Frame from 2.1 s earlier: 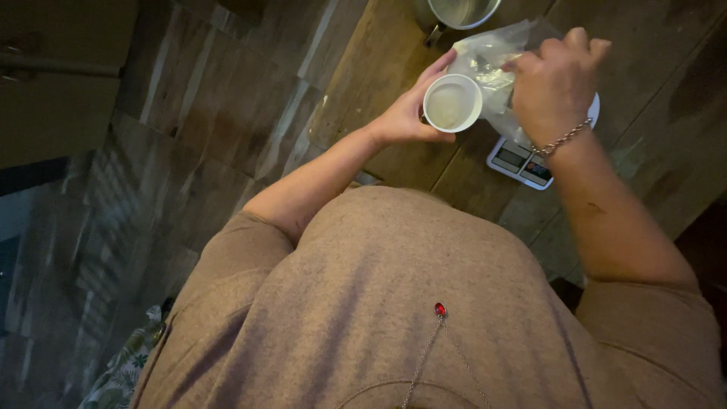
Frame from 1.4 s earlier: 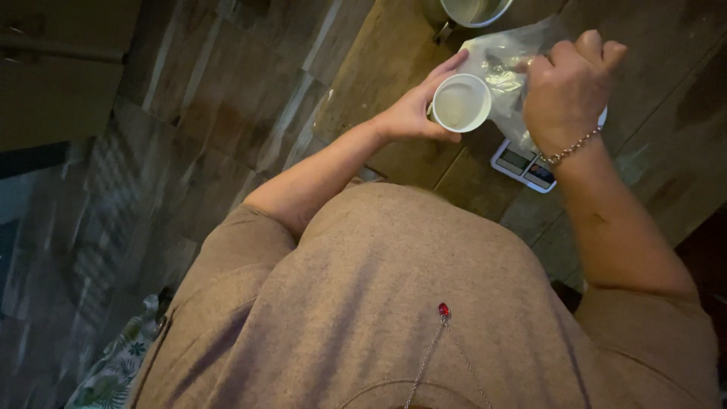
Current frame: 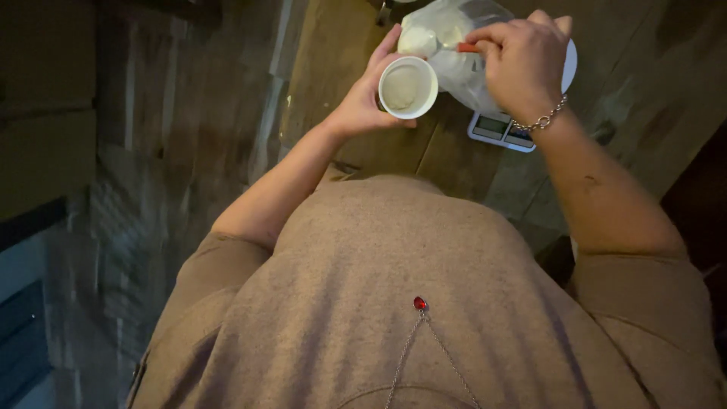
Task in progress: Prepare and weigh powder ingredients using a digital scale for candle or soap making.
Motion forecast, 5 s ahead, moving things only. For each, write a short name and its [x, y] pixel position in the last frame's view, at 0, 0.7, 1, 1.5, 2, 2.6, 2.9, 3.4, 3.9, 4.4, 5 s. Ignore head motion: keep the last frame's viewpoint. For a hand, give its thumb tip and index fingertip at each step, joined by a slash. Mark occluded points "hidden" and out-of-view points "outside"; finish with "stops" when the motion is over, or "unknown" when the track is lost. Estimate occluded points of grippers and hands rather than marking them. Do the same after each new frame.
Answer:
white plastic cup: [408, 87] [396, 84] [394, 81] [395, 75] [399, 72] [393, 71] [392, 73] [426, 96] [433, 106] [420, 91] [417, 85]
metal spoon with red handle: [461, 48] [486, 45] [489, 41] [503, 32] [461, 65] [499, 21] [449, 15] [469, 45] [491, 60] [501, 55] [517, 57]
left hand: [414, 126]/[421, 62] [403, 123]/[408, 53] [403, 124]/[408, 51] [403, 115]/[401, 45] [407, 108]/[402, 33] [399, 110]/[397, 38] [397, 114]/[396, 33] [426, 136]/[439, 71] [432, 146]/[445, 82] [423, 133]/[432, 71] [423, 126]/[429, 61]
right hand: [486, 47]/[475, 48] [515, 49]/[503, 46] [518, 45]/[505, 44] [543, 34]/[525, 31] [500, 60]/[486, 60] [534, 46]/[523, 38] [471, 22]/[475, 28] [475, 49]/[470, 51] [506, 59]/[494, 59] [526, 56]/[516, 50] [545, 59]/[533, 53]

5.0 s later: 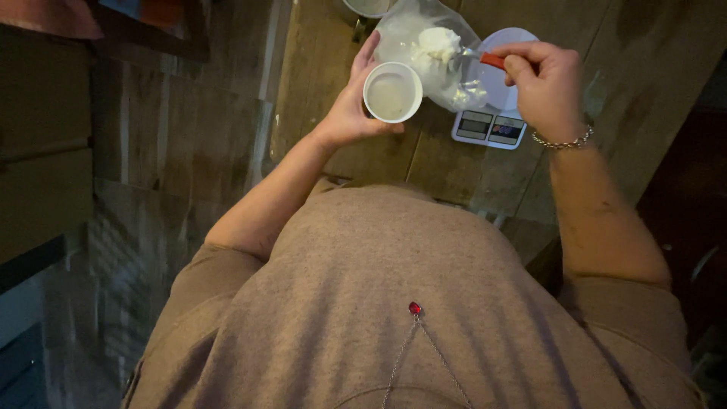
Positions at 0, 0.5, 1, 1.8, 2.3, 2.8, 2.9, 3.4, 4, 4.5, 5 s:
white plastic cup: [392, 92] [395, 92] [394, 88] [392, 82] [369, 74] [363, 78] [362, 84] [376, 78] [405, 94] [400, 84] [389, 77]
metal spoon with red handle: [482, 58] [496, 54] [464, 77] [456, 82] [433, 55] [419, 39] [423, 42] [414, 32] [442, 35] [427, 32] [414, 35]
left hand: [401, 130]/[401, 69] [401, 126]/[399, 66] [401, 121]/[398, 60] [398, 122]/[396, 55] [377, 111]/[371, 49] [375, 111]/[359, 50] [372, 111]/[356, 49] [382, 109]/[366, 52] [404, 126]/[399, 64] [404, 121]/[397, 61] [396, 110]/[384, 50]
right hand: [508, 58]/[496, 53] [529, 57]/[514, 50] [498, 70]/[485, 66] [485, 89]/[475, 81] unknown

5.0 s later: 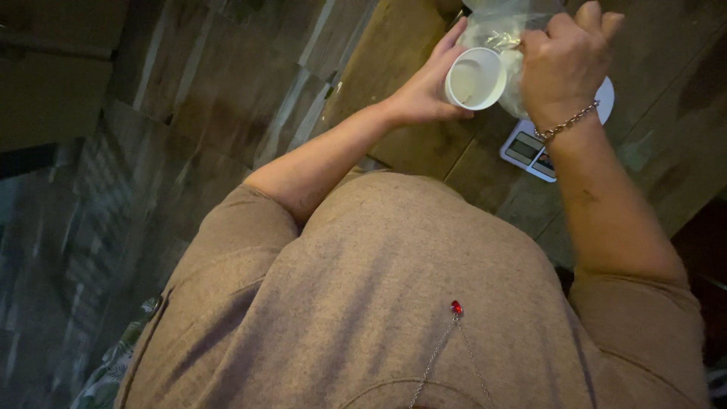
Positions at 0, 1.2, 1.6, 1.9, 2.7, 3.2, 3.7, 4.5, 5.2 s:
white plastic cup: [475, 78] [464, 79] [466, 92] [463, 88] [481, 91] [477, 89] [468, 80] [468, 69] [477, 71]
metal spoon with red handle: [520, 44] [532, 52] [537, 47] [538, 56] [535, 70] [544, 67] [553, 65] [562, 66] [578, 73]
left hand: [469, 113]/[479, 50] [465, 116]/[479, 54] [469, 128]/[491, 63] [467, 127]/[473, 27] [472, 125]/[490, 59] [468, 127]/[492, 59] [463, 118]/[472, 22] [463, 112]/[480, 40] [468, 112]/[488, 42]
right hand: [541, 54]/[534, 43] [553, 58]/[554, 46] [550, 51]/[546, 48] [547, 65]/[542, 61] [546, 70]/[544, 66] [555, 76]/[550, 69] [569, 71]/[563, 64] [576, 73]/[572, 68] [600, 79]/[592, 71]

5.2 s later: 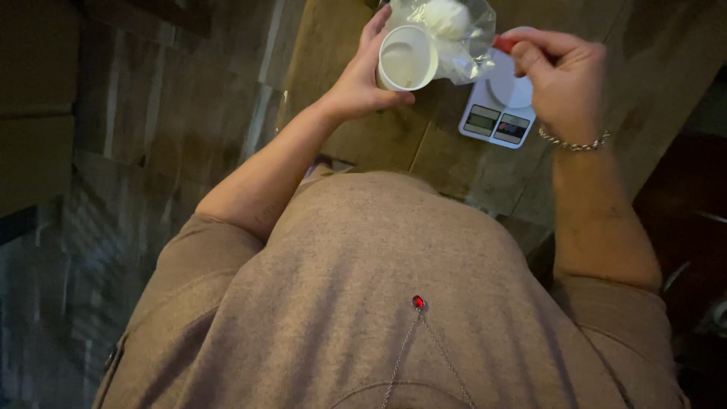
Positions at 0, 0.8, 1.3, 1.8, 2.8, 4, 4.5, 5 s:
white plastic cup: [407, 59] [406, 55] [384, 55] [382, 61] [421, 93] [567, 64] [572, 54] [572, 54]
metal spoon with red handle: [495, 42] [485, 53] [463, 35] [450, 26] hidden outside outside hidden
left hand: [408, 100]/[411, 29] [405, 96]/[408, 28] [390, 96]/[384, 30] [386, 96]/[381, 30] [408, 132]/[414, 77] [533, 80]/[542, 43] [506, 84]/[509, 47] [459, 119]/[459, 106]
right hand: [516, 44]/[507, 37] [496, 61]/[498, 55] unknown

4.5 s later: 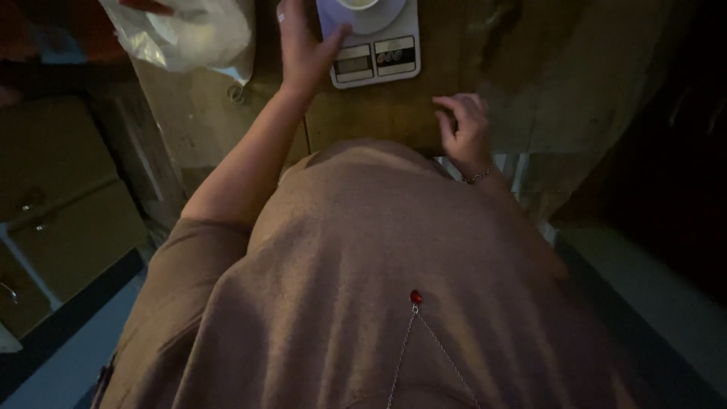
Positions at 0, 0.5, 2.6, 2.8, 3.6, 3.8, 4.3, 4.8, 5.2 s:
metal spoon with red handle: [153, 8] hidden hidden outside [281, 2] [291, 8] [296, 4] [300, 1] [284, 22]
clear plastic bag of white powder: [187, 32] [187, 32] [177, 42] [187, 34] [224, 21] [227, 19] [203, 27] [214, 24] [213, 27]
left hand: [350, 29]/outside [316, 93]/[307, 79] [113, 30]/outside [126, 18]/outside [189, 33]/outside [189, 36]/outside [220, 75]/[168, 4] [282, 82]/[161, 7] [280, 80]/[165, 4]

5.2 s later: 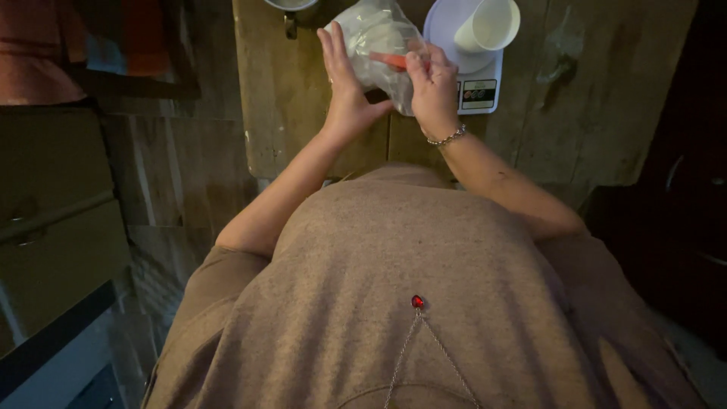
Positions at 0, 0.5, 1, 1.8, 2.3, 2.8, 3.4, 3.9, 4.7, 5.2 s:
metal spoon with red handle: [387, 59] [416, 55] [430, 53] [446, 56] [454, 54] [519, 29] [529, 50] [526, 54] [550, 65] [527, 53]
clear plastic bag of white powder: [375, 50] [376, 44] [376, 44] [371, 43] [370, 41] [367, 44] [364, 45] [362, 45] [360, 55] [342, 52]
left hand: [398, 102]/[333, 27] [405, 98]/[323, 23] [400, 92]/[313, 22] [396, 89]/[306, 20] [398, 90]/[307, 21] [392, 90]/[303, 22] [379, 93]/[294, 30] [378, 91]/[293, 27] [375, 97]/[291, 33] [374, 105]/[286, 46]
right hand: [410, 52]/[413, 44] [457, 51]/[447, 44] [477, 50]/[463, 46] [497, 57]/[479, 49] [510, 55]/[489, 48] [588, 48]/[561, 37] [575, 64]/[568, 57] [545, 63]/[545, 64] [565, 67]/[569, 68] [548, 53]/[556, 56]

